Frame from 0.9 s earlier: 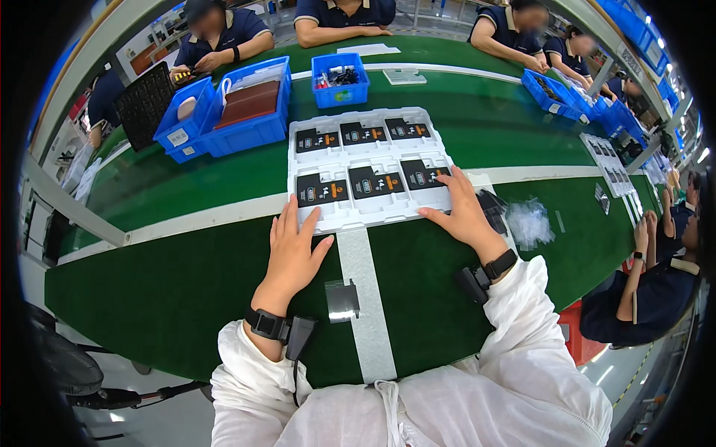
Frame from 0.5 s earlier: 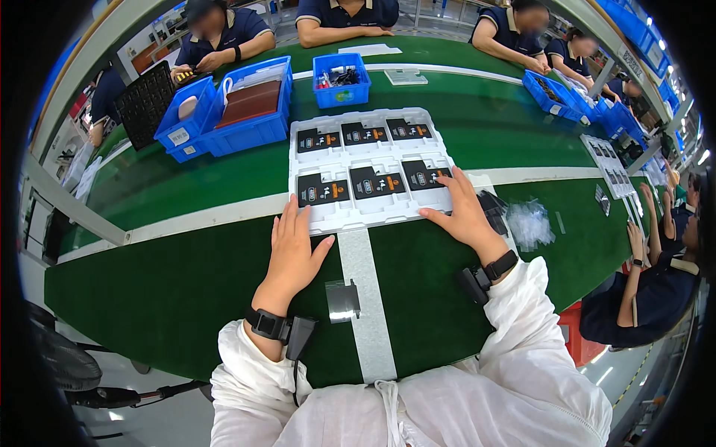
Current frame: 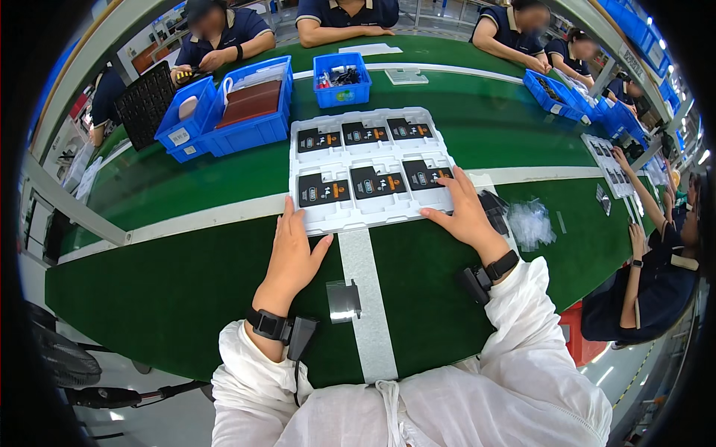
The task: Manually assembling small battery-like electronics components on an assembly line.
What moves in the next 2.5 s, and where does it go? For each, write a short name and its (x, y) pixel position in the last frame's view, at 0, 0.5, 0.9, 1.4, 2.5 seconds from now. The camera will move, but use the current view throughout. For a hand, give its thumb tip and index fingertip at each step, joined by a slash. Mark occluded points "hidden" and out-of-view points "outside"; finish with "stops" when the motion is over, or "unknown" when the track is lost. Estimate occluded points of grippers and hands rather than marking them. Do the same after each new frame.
left hand: (327, 238)/(301, 210) (326, 239)/(304, 210) (336, 236)/(330, 207) (349, 234)/(341, 210) (327, 231)/(294, 191)

